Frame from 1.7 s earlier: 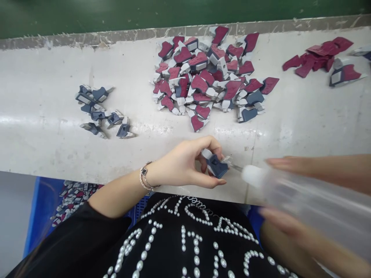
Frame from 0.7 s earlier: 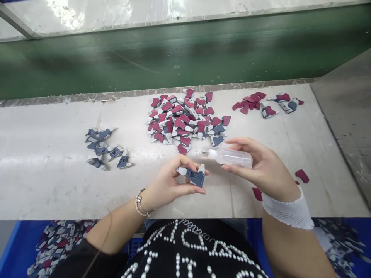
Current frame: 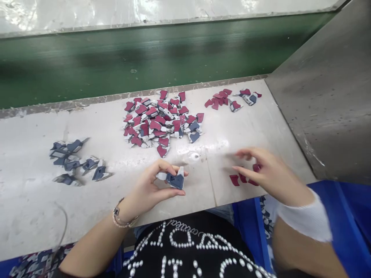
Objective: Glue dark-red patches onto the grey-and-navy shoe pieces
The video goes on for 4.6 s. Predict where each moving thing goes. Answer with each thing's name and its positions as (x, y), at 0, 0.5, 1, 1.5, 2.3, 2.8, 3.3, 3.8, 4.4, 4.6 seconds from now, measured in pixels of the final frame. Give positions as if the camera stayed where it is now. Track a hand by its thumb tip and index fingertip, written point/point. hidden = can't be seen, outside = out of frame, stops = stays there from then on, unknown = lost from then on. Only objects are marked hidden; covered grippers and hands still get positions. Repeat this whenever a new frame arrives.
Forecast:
grey-and-navy shoe piece: (174, 179) (179, 182) (175, 185) (174, 184) (185, 181) (186, 181) (184, 181) (185, 193) stops
dark-red patch: hidden hidden hidden (236, 170) (205, 195) (189, 186) (187, 186) (188, 196) stops
left hand: (184, 193)/(174, 177) (188, 195)/(178, 178) (185, 197)/(175, 182) (184, 196)/(173, 181) (193, 186)/(182, 181) (193, 188)/(185, 183) (195, 192)/(185, 184) (197, 206)/(185, 195) (196, 202)/(184, 197) (195, 203)/(182, 199)
right hand: (227, 166)/(229, 157) (230, 176)/(230, 177) (227, 175)/(227, 171) (232, 170)/(230, 164) (205, 193)/(206, 194) (190, 185)/(195, 187) (187, 183)/(194, 186) (189, 185)/(189, 188) (191, 187)/(192, 195) (193, 193)/(190, 198)

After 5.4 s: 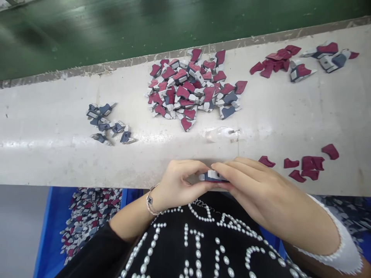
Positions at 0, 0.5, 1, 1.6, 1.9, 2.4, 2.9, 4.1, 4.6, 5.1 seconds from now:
clear plastic glue bottle: (224, 133) (224, 133) (224, 133) (224, 133) (224, 133) (224, 133) (219, 134) (260, 150) (238, 144) (234, 144)
grey-and-navy shoe piece: (213, 176) (215, 180) (214, 182) (215, 193) (208, 168) (163, 73) hidden hidden hidden hidden
grey-and-navy shoe piece: (126, 137) (126, 137) (126, 137) (126, 137) (126, 137) (129, 138) (132, 138) (202, 145) (200, 148) (200, 148)
dark-red patch: (216, 182) hidden hidden hidden (207, 176) (164, 67) hidden hidden hidden hidden
left hand: (220, 184)/(215, 180) (220, 187)/(220, 179) (222, 190)/(213, 192) (222, 200)/(207, 201) (211, 174)/(201, 176) (169, 74)/(156, 86) (134, 141)/(137, 130) (210, 160)/(202, 140) (211, 163)/(204, 141) (211, 162)/(204, 143)
right hand: (225, 179)/(213, 181) (228, 181)/(213, 180) (221, 185)/(213, 189) (216, 195)/(221, 206) (225, 184)/(219, 172) (262, 162)/(257, 153) (213, 142)/(211, 129) (229, 167)/(233, 145) (211, 151)/(223, 142) unknown

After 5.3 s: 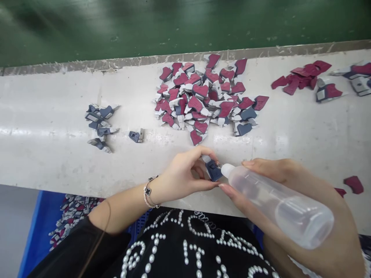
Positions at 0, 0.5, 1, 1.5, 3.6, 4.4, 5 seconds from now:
clear plastic glue bottle: (278, 203) (270, 207) (270, 208) (267, 213) hidden (255, 156) (255, 156)
grey-and-navy shoe piece: (213, 170) (212, 168) (212, 169) (211, 168) (211, 170) (221, 174) (224, 191)
dark-red patch: (289, 189) (289, 189) (289, 189) (289, 189) (289, 189) (289, 189) (274, 186)
left hand: (226, 189)/(217, 165) (224, 187)/(216, 163) (223, 187)/(216, 163) (224, 188)/(216, 162) (221, 193)/(210, 161) (220, 182)/(216, 168) (226, 198)/(215, 182)
right hand: (230, 183)/(237, 184) (216, 189)/(229, 192) (221, 186)/(230, 187) (218, 192)/(231, 196) unknown

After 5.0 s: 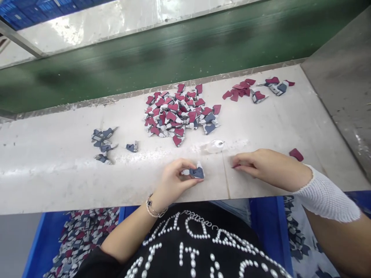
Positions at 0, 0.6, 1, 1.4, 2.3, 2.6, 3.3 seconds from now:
grey-and-navy shoe piece: (196, 172) (186, 166) (189, 167) (190, 170) (191, 176) (193, 181) (191, 176)
dark-red patch: (235, 165) (198, 177) (199, 179) (193, 178) (195, 177) (196, 185) (194, 179)
left hand: (202, 181)/(194, 171) (189, 171)/(186, 164) (192, 173)/(188, 169) (197, 176)/(190, 171) (202, 187)/(195, 177) (203, 199)/(194, 185) (201, 189)/(192, 177)
right hand: (235, 166)/(235, 172) (200, 184)/(201, 181) (196, 186)/(202, 183) (196, 175)/(198, 180) (197, 171)/(206, 175) (197, 176)/(201, 185) (196, 173)/(194, 179)

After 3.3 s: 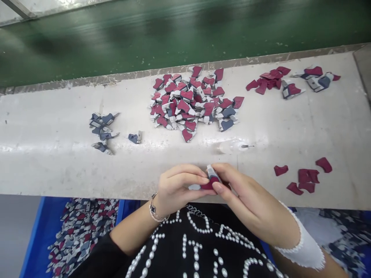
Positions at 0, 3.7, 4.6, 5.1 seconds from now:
clear plastic glue bottle: (235, 146) (235, 146) (221, 140) (266, 150)

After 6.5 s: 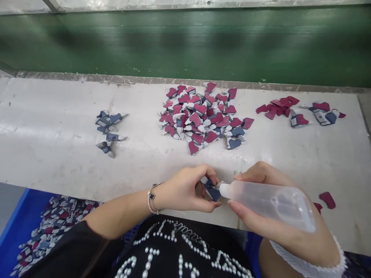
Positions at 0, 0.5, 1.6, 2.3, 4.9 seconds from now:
clear plastic glue bottle: (270, 203) (264, 207) (268, 221) (288, 235) (292, 180)
grey-and-navy shoe piece: (212, 189) (211, 190) (211, 189) (212, 186) (205, 178)
left hand: (218, 207)/(215, 186) (223, 211)/(215, 187) (222, 214)/(215, 186) (217, 204)/(212, 182) (217, 201)/(203, 174)
right hand: (227, 195)/(244, 193) (223, 200)/(244, 200) (222, 207)/(232, 203) (231, 214)/(245, 212) (276, 182)/(282, 169)

